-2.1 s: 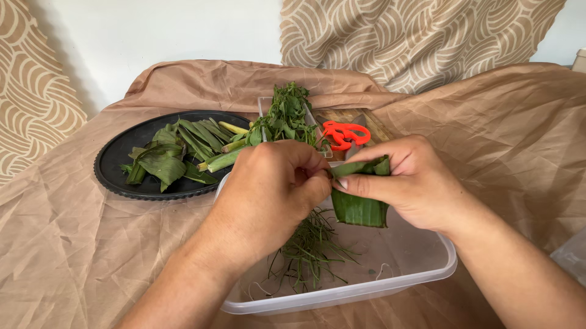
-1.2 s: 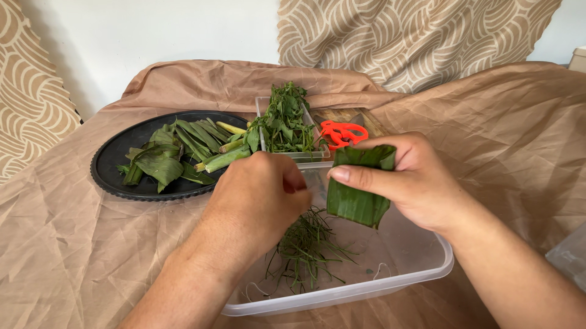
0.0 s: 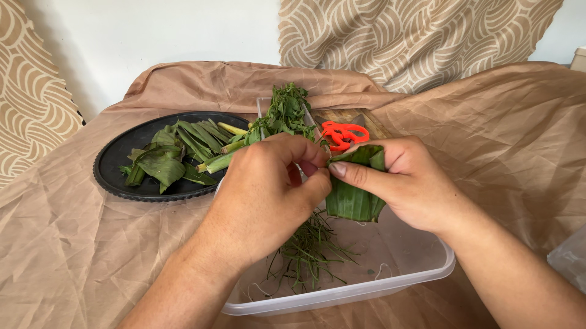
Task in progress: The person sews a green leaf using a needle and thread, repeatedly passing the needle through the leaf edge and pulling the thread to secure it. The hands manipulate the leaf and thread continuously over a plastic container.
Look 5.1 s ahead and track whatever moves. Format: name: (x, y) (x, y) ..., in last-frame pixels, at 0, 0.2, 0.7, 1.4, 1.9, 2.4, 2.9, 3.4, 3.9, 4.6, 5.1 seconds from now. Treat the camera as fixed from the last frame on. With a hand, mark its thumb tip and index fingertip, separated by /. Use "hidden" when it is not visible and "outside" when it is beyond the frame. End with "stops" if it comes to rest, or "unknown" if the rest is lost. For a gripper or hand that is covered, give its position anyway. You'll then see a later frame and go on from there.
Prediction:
folded green banana leaf piece: (356, 186) (355, 186) (356, 187) (365, 170) (369, 164) (361, 169) (360, 175) (359, 180) (353, 175) (352, 180) (356, 174)
left hand: (319, 179)/(318, 170) (316, 175)/(315, 170) (320, 179)/(318, 171) (315, 167)/(314, 169) (282, 142)/(286, 154) (313, 187)/(310, 179) (338, 196)/(332, 191) (323, 189)/(327, 193) (318, 181)/(311, 185) (322, 188)/(313, 186) (307, 173)/(303, 174)
right hand: (342, 170)/(332, 173) (342, 170)/(332, 175) (344, 179)/(337, 176) (356, 156)/(349, 149) (356, 146)/(348, 144) (346, 153)/(338, 154) (344, 161)/(337, 156) (342, 172)/(337, 161) (340, 174)/(334, 165) (338, 180)/(331, 166) (351, 170)/(344, 149)

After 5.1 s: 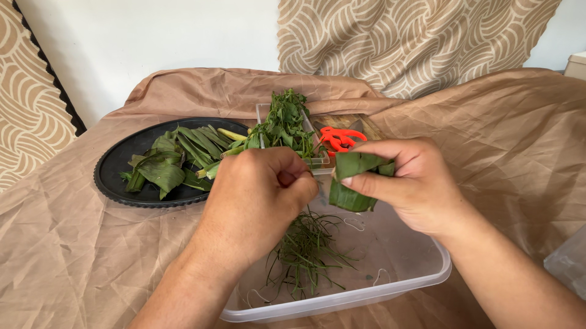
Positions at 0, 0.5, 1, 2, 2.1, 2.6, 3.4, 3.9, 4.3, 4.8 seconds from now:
folded green banana leaf piece: (356, 182) (362, 166) (353, 182) (349, 187) (350, 187) (349, 195) (352, 194) (369, 189) (352, 193) (351, 192)
left hand: (308, 181)/(303, 182) (286, 174)/(281, 174) (307, 194)/(289, 207) (316, 178)/(315, 170) (316, 177)/(315, 171) (315, 187)/(312, 179) (316, 186)/(313, 181) (299, 178)/(295, 176) (315, 198)/(298, 203) (308, 189)/(300, 183)
right hand: (352, 178)/(344, 157) (356, 168)/(347, 155) (339, 182)/(331, 171) (341, 182)/(331, 176) (340, 181)/(329, 175) (341, 186)/(332, 179) (347, 189)/(337, 172) (364, 178)/(353, 168) (341, 181)/(334, 178) (338, 179)/(331, 177)

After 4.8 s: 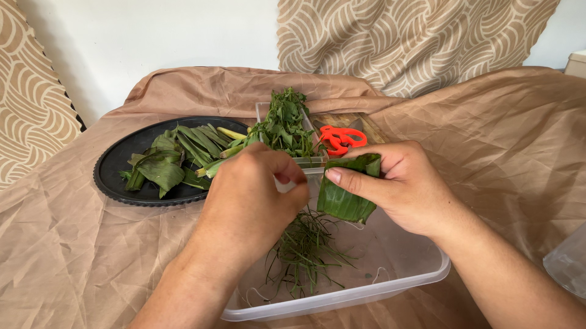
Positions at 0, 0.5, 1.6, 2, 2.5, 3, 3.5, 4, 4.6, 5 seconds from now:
folded green banana leaf piece: (349, 189) (348, 189) (347, 195) (346, 195) (385, 159) (356, 186) (349, 190) (345, 196) (347, 187) (346, 190)
left hand: (306, 186)/(298, 180) (322, 185)/(313, 177) (317, 192)/(312, 182) (314, 187)/(311, 181) (303, 193)/(302, 187) (315, 204)/(310, 195) (311, 174)/(308, 164) (321, 175)/(317, 169) (320, 175)/(315, 169) (313, 183)/(310, 178)
right hand: (337, 176)/(329, 174) (335, 175)/(328, 177) (334, 189)/(338, 193) (345, 188)/(335, 179) (384, 139)/(374, 138) (346, 173)/(338, 170) (340, 178)/(328, 172) (336, 188)/(327, 181) (341, 171)/(333, 181) (337, 179)/(330, 183)

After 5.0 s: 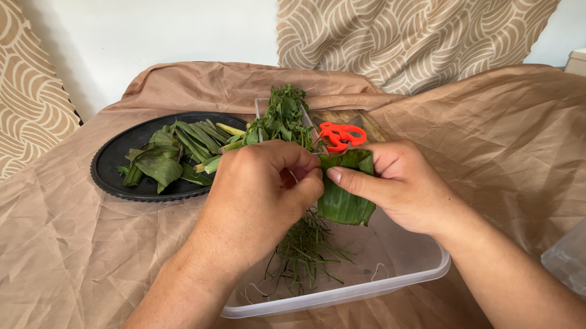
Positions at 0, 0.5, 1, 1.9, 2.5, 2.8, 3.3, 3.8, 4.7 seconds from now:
folded green banana leaf piece: (347, 187) (347, 191) (354, 185) (362, 179) (360, 182) (355, 185) (349, 193) stops
left hand: (313, 179)/(310, 174) (315, 187)/(310, 182) (312, 181)/(310, 183) (306, 181)/(294, 179) (303, 172)/(288, 187) (318, 160)/(311, 147) (324, 169)/(319, 157) (339, 186)/(323, 169) (313, 178)/(311, 172)
right hand: (338, 175)/(330, 180) (334, 183)/(346, 195) (349, 171)/(339, 165) (354, 165)/(345, 167) (351, 168)/(342, 170) (345, 172)/(335, 171) (340, 182)/(331, 178) (346, 179)/(335, 175) (340, 174)/(330, 178)

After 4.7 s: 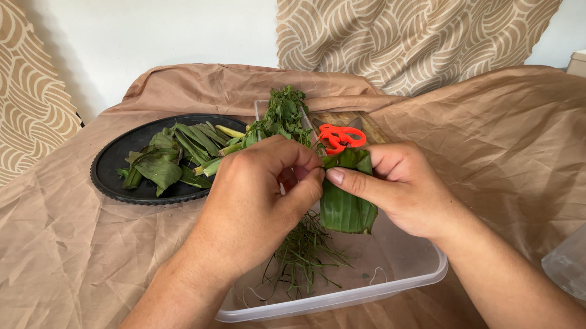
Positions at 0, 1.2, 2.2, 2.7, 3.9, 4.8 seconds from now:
folded green banana leaf piece: (349, 191) (371, 175) (351, 191) (347, 191) (376, 163) (346, 191)
left hand: (313, 181)/(310, 175) (307, 186)/(304, 183) (327, 175)/(317, 167) (313, 175)/(309, 167) (296, 172)/(293, 168) (315, 192)/(311, 186)
right hand: (340, 177)/(330, 180) (370, 155)/(358, 145) (340, 176)/(329, 174) (335, 176)/(326, 176) (375, 138)/(364, 145) (333, 178)/(325, 173)

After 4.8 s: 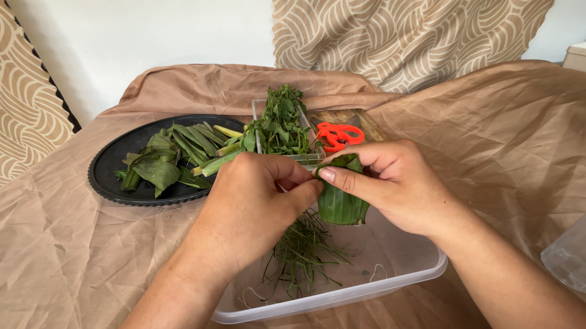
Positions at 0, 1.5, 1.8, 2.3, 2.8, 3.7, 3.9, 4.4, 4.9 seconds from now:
folded green banana leaf piece: (343, 190) (341, 200) (351, 187) (352, 184) (344, 190) (343, 189) (344, 191) (359, 176) (355, 186)
left hand: (312, 191)/(308, 185) (304, 197)/(303, 197) (300, 189)/(297, 186) (304, 206)/(293, 206) (312, 182)/(307, 175) (304, 178)/(300, 180) (306, 181)/(301, 180) (293, 172)/(294, 168) (305, 193)/(296, 208)
right hand: (331, 177)/(322, 173) (328, 193)/(318, 187) (338, 181)/(330, 175) (342, 171)/(337, 173) (329, 177)/(318, 174) (331, 177)/(326, 180) (329, 181)/(329, 184) (350, 153)/(340, 149) (343, 173)/(333, 174)

